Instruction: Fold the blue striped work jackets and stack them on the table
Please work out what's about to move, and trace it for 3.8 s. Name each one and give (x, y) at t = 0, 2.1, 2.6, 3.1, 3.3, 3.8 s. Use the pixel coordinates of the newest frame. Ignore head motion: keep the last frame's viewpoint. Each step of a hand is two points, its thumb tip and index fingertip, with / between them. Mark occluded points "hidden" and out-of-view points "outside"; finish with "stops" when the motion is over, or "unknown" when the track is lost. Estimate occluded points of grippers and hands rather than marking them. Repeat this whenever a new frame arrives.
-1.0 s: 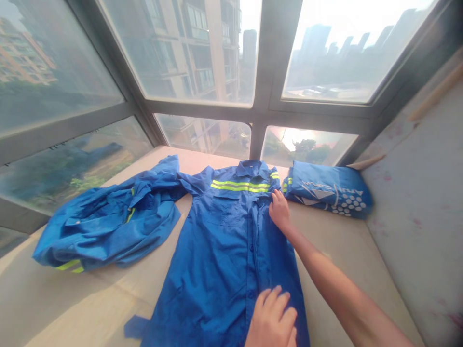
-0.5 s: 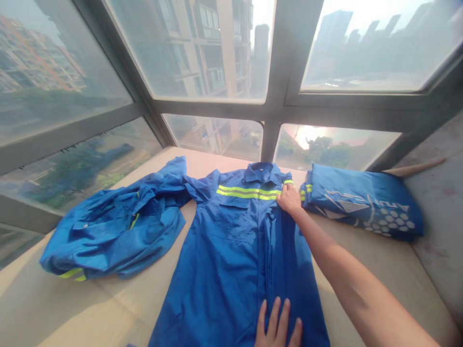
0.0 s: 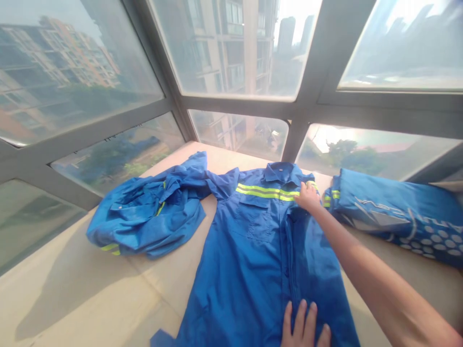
blue work jacket with yellow stripes: (259, 253) (265, 241) (266, 247) (266, 251) (267, 256) (265, 256)
right hand: (298, 195)/(302, 185) (312, 276)/(306, 257) stops

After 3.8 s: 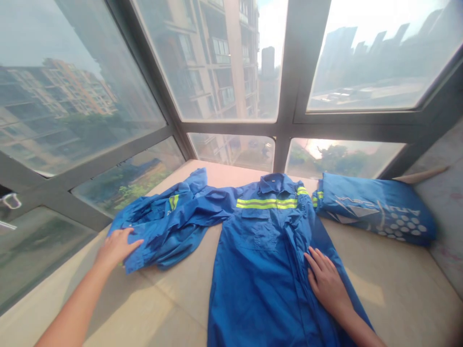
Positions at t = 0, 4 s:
blue work jacket with yellow stripes: (266, 256) (275, 263)
left hand: (142, 241)/(137, 236) (224, 242)/(221, 234)

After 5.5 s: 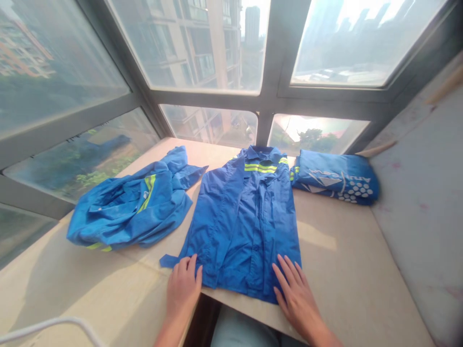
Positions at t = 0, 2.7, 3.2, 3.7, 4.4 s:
blue work jacket with yellow stripes: (246, 222) (265, 232) (265, 233) (267, 229) (260, 224)
left hand: (199, 267)/(197, 256) (251, 302)/(256, 296) unknown
right hand: (278, 286)/(271, 265) (252, 184)/(249, 180) (254, 181)/(250, 178) (242, 183)/(236, 178) (231, 180)/(232, 171)

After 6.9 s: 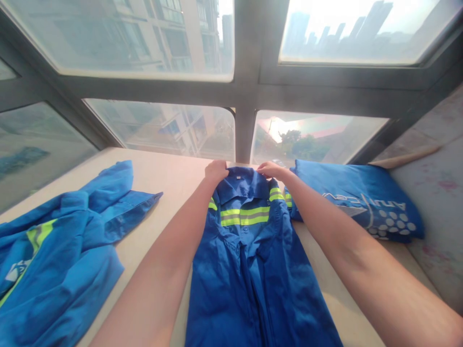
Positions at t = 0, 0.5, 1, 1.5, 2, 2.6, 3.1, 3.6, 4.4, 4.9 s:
blue work jacket with yellow stripes: (250, 268) (252, 266) (253, 270) (253, 295) (257, 320) outside outside outside outside hidden
left hand: (227, 171)/(226, 169) (226, 170)/(223, 170) (218, 184)/(217, 176) outside outside outside outside unknown
right hand: (256, 175)/(257, 176) (260, 171)/(259, 169) (265, 177)/(258, 172) (246, 215)/(237, 204) (262, 233)/(251, 212) outside unknown

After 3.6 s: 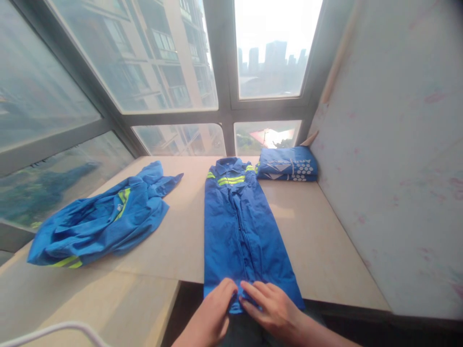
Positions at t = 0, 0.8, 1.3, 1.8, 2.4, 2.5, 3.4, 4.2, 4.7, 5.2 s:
blue work jacket with yellow stripes: (242, 231) (241, 236) (239, 230) (238, 224) (239, 229) (239, 228) (239, 232) (247, 250) stops
left hand: (219, 318)/(240, 298) (232, 259)/(244, 245) unknown
right hand: (254, 308)/(241, 303) (255, 308)/(253, 309) (238, 235)/(238, 237) (268, 200)/(268, 201) (272, 224)/(272, 215) (274, 227)/(276, 218) (250, 229)/(244, 218) (260, 248)/(253, 231) (263, 221)/(260, 211) (265, 224)/(260, 214)

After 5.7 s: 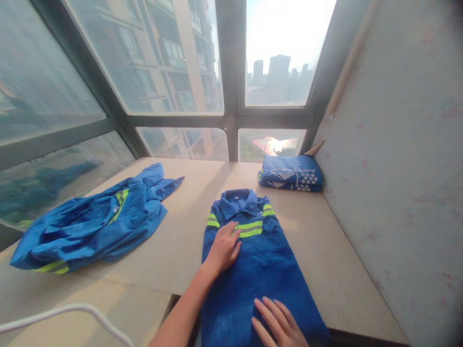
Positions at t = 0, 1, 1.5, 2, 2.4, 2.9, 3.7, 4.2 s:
blue work jacket with yellow stripes: (252, 264) (251, 266) (249, 269) (244, 224) (241, 220) (245, 231) (264, 250) (270, 263)
left hand: (238, 242)/(242, 230) (245, 237)/(246, 225) (243, 240)/(246, 234) (209, 218)/(210, 219) (213, 215)/(215, 219) (211, 231)/(205, 220) (252, 244)/(249, 229) (253, 255)/(252, 238)
right hand: (264, 335)/(253, 323) (265, 334)/(252, 318) (262, 328)/(255, 326) (249, 205)/(245, 206) (267, 198)/(267, 192) (279, 225)/(281, 218) (285, 244)/(286, 231) (297, 259)/(296, 245)

